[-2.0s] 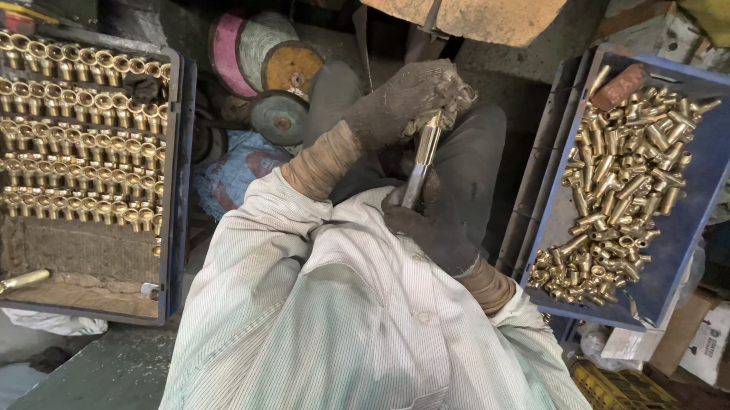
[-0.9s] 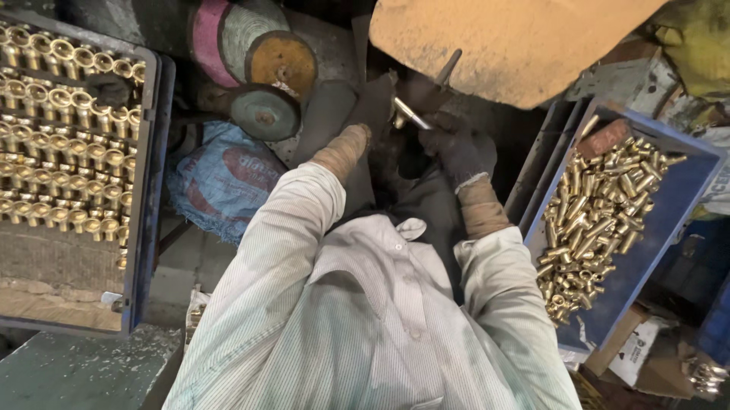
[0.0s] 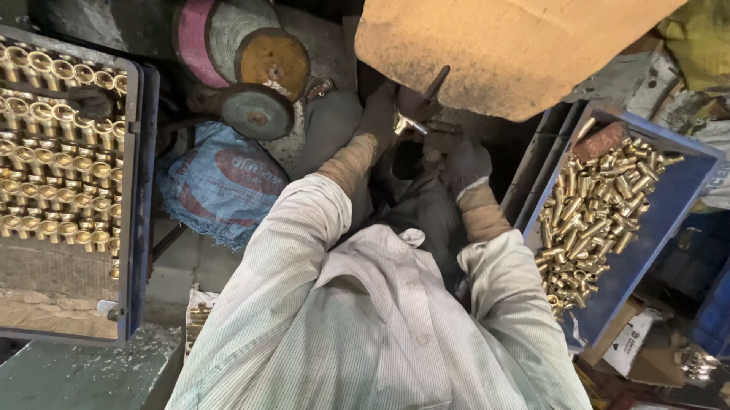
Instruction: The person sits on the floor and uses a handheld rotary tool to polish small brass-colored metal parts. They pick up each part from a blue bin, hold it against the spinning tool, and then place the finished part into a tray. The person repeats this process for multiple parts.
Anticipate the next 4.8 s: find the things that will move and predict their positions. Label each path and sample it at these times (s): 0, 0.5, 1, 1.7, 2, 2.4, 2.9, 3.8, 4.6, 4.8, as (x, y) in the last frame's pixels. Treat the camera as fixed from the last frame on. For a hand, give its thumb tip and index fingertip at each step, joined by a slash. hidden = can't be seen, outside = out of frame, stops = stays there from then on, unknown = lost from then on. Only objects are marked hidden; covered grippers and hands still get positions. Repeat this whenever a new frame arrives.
steel holding rod: (419, 128) (418, 219) (421, 283) (435, 221) (422, 159) (416, 130) (432, 140) (415, 131) (428, 128) (420, 126)
brass tee fitting: (403, 122) (404, 165) (444, 227) (418, 171) (398, 129) (402, 125) (402, 133) (393, 128) (396, 121) (397, 118)
dirty gray rag: (398, 113) (406, 129) (477, 188) (413, 144) (385, 114) (389, 127) hidden hidden hidden hidden
left hand: (400, 107)/(396, 87) (408, 105)/(416, 123) (467, 197)/(485, 184) (427, 128)/(428, 137) (387, 90)/(392, 115) (394, 101)/(392, 98) (388, 100)/(394, 110) (374, 115)/(375, 109) (384, 112)/(383, 101) (398, 113)/(383, 115)
right hand: (446, 136)/(444, 123) (397, 238)/(407, 212) (376, 297)/(422, 253) (424, 224)/(434, 204) (412, 164)/(424, 154) (431, 140)/(428, 145) (445, 131)/(431, 138) (432, 123)/(433, 123) (441, 125)/(432, 116) (439, 144)/(452, 124)

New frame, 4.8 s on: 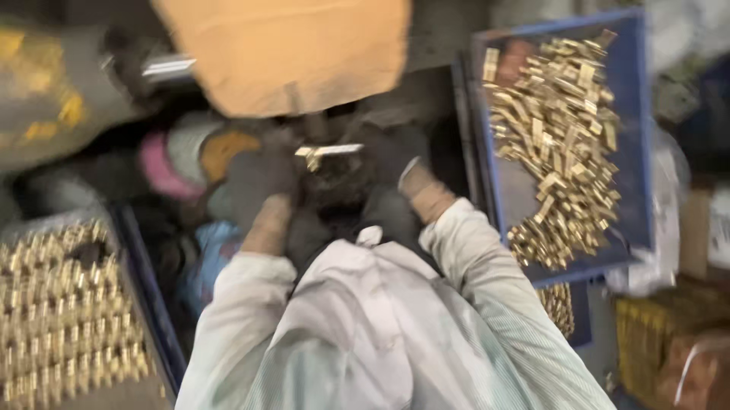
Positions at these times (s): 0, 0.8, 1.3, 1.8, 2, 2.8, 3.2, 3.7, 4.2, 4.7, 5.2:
steel holding rod: (339, 149) (360, 219) (327, 222) (279, 218) (274, 215) (270, 215) (267, 217) (267, 215) (264, 215) (263, 215) (263, 190)
brass tee fitting: (309, 155) (328, 219) (232, 284) (115, 397) (106, 409) (157, 346) (154, 347) (144, 362) (134, 368) (126, 364) (126, 364)
dirty gray rag: hidden (293, 221) (227, 307) (136, 395) outside hidden hidden hidden hidden hidden (122, 269)
left hand: (297, 152)/(290, 160) (315, 198)/(304, 193) (260, 273)/(238, 262) outside outside (172, 359)/(158, 360) (150, 354)/(151, 356) (152, 373)/(143, 366) (160, 380)/(148, 373) (135, 371)/(131, 369) (127, 269)/(130, 264)
right hand: (363, 154)/(364, 133) (363, 236)/(355, 228) (339, 237)/(336, 235) (290, 222)/(291, 224) (286, 218)/(290, 221) (279, 218)/(290, 222) (276, 219)/(284, 224) (276, 218)/(278, 222) (272, 220)/(273, 223) (271, 219)/(270, 221) (279, 213)/(268, 204)

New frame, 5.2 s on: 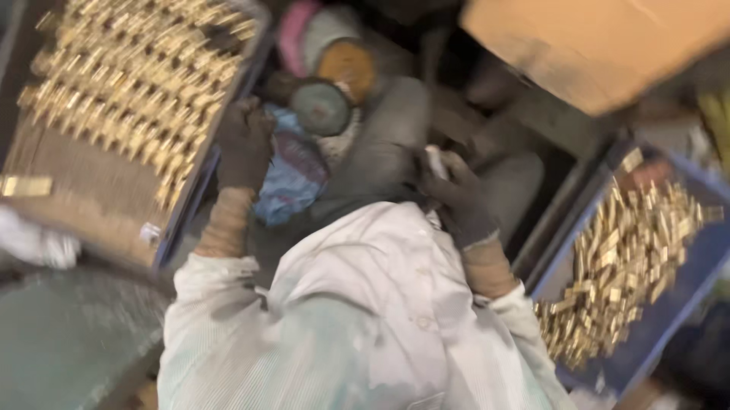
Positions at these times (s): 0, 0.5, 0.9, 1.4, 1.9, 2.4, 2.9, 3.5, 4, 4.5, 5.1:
steel holding rod: (437, 163) (602, 257) (595, 335) (544, 332) (566, 241) (476, 197) (473, 204) (499, 212) (537, 224) (556, 242) (606, 243)
brass tee fitting: hidden hidden hidden hidden (535, 235) (472, 171) (480, 182) (492, 182) (543, 203) (547, 216) (534, 206)
dirty gray rag: (251, 114) (399, 132) (411, 129) (433, 130) (509, 203) (455, 174) (471, 179) (466, 182) (522, 193) (551, 186) (488, 215)
left hand: (257, 117)/(257, 115) (407, 128)/(411, 123) (423, 126)/(429, 115) (442, 131)/(438, 130) (522, 193)/(539, 188) (478, 150)/(482, 163) (489, 186)/(490, 176) (480, 188)/(508, 162) (546, 177)/(555, 178) (549, 188)/(566, 182) (501, 203)/(515, 202)
right hand: (432, 191)/(428, 176) (579, 272)/(574, 255) (584, 330)/(595, 331) (538, 339)/(545, 335) (560, 243)/(560, 233) (472, 216)/(482, 195) (462, 221)/(469, 207) (481, 220)/(484, 204) (536, 225)/(563, 213) (537, 234)/(560, 218) (588, 239)/(601, 216)

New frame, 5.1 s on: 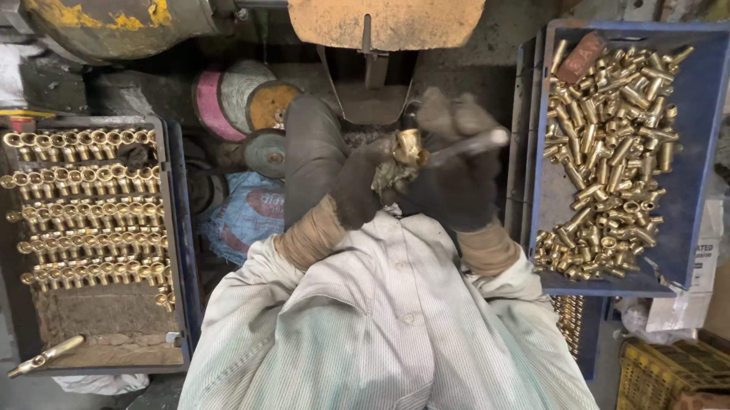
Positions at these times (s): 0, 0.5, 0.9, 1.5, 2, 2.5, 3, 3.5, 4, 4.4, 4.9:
steel holding rod: (468, 148) (440, 154) (428, 156) (418, 163) (386, 151) (376, 145) (398, 102) (404, 95) (404, 98) (394, 112) (394, 132)
brass tee fitting: (409, 149) (389, 146) (392, 150) (384, 155) (345, 145) (338, 142) (365, 102) (362, 100) (363, 102) (358, 110) (357, 128)
reddish polishing compound bar: (581, 57) (581, 57) (581, 57) (581, 57) (590, 54) (574, 74) (397, 133) (376, 128) (380, 123) (472, 103) (588, 48)
dirty gray rag: (392, 175) (376, 173) (373, 177) (364, 167) (332, 155) (324, 152) (350, 113) (356, 115) (357, 117) (343, 119) (343, 133)
left hand: (393, 160)/(411, 150) (367, 143)/(388, 147) (367, 142)/(384, 159) (369, 144)/(380, 140) (327, 139)/(339, 131) (322, 134)/(332, 132) (348, 95)/(352, 95) (356, 103)/(358, 99) (350, 96)/(357, 103) (341, 119)/(346, 107) (337, 127)/(346, 118)
right hand: (450, 154)/(451, 128) (446, 171)/(458, 151) (450, 142)/(439, 139) (433, 143)/(421, 148) (597, 38)/(621, 40) (571, 79)/(579, 73) (399, 133)/(390, 116) (373, 121)/(366, 120) (381, 114)/(372, 108) (502, 97)/(472, 86) (588, 35)/(611, 32)

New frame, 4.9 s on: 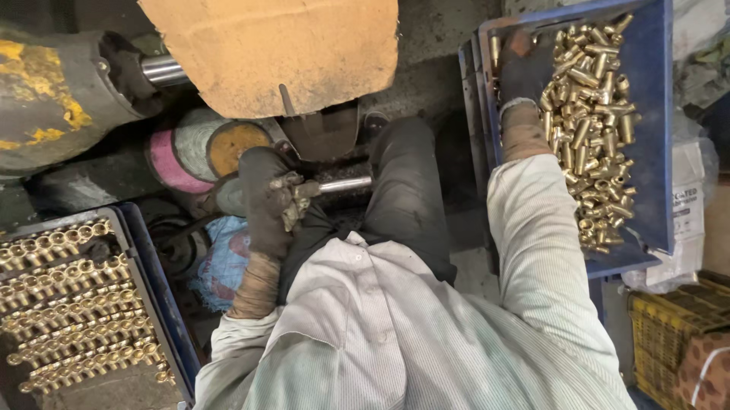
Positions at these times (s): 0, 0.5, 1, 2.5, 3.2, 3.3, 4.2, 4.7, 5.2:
steel holding rod: (344, 184) (371, 182) (337, 150) (338, 143) (339, 144) (338, 143) (343, 141) (332, 145) (333, 141)
brass tee fitting: (307, 190) (337, 194) (310, 164) (312, 157) stops
reddish polishing compound bar: (519, 44) (495, 69) stops
dirty gray rag: (294, 199) (312, 211) (275, 157) hidden hidden hidden hidden hidden hidden
left hand: (286, 196)/(294, 182) (306, 204)/(309, 194) (281, 157)/(277, 139) (286, 149)/(289, 145) (287, 149)/(293, 145) (292, 150)/(295, 141) (281, 151)/(283, 142) (292, 162)/(291, 150) (284, 148)/(284, 139)
right hand: (515, 33)/(537, 25) (387, 172)/(375, 170) (345, 140)/(342, 136) (345, 126)/(342, 128) (347, 132)/(347, 135) (352, 131)/(346, 133) (347, 142)/(346, 133) (338, 131)/(340, 131) (343, 123)/(345, 129)

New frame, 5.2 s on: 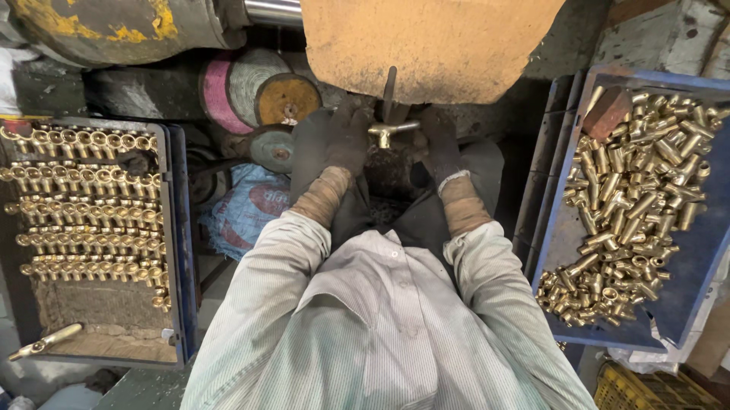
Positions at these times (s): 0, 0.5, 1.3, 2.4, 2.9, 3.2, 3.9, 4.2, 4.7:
steel holding rod: (407, 126) (411, 128) (418, 147) (419, 177) (421, 141) (430, 142) (419, 136) (430, 144) (420, 134)
brass tee fitting: (382, 134) (379, 136) (375, 142) (396, 156) (405, 133) (408, 134) (407, 138) (408, 144) (404, 133)
dirty gray rag: hidden hidden (358, 130) (379, 155) (396, 141) (398, 143) (398, 142) (396, 145) (392, 138)
left hand: (364, 117)/(366, 108) (366, 133)/(367, 114) (360, 128)/(365, 119) (378, 119)/(387, 126) (387, 107)/(393, 120) (388, 113)/(399, 122) (387, 115)/(395, 117) (394, 135)/(396, 122) (382, 112)/(387, 110)
right hand: (425, 112)/(424, 119) (427, 117)/(419, 132) (420, 153)/(420, 134) (414, 187)/(419, 168) (429, 149)/(429, 130) (425, 144)/(423, 137) (436, 156)/(428, 149) (435, 141)/(431, 151) (425, 145)/(427, 144)

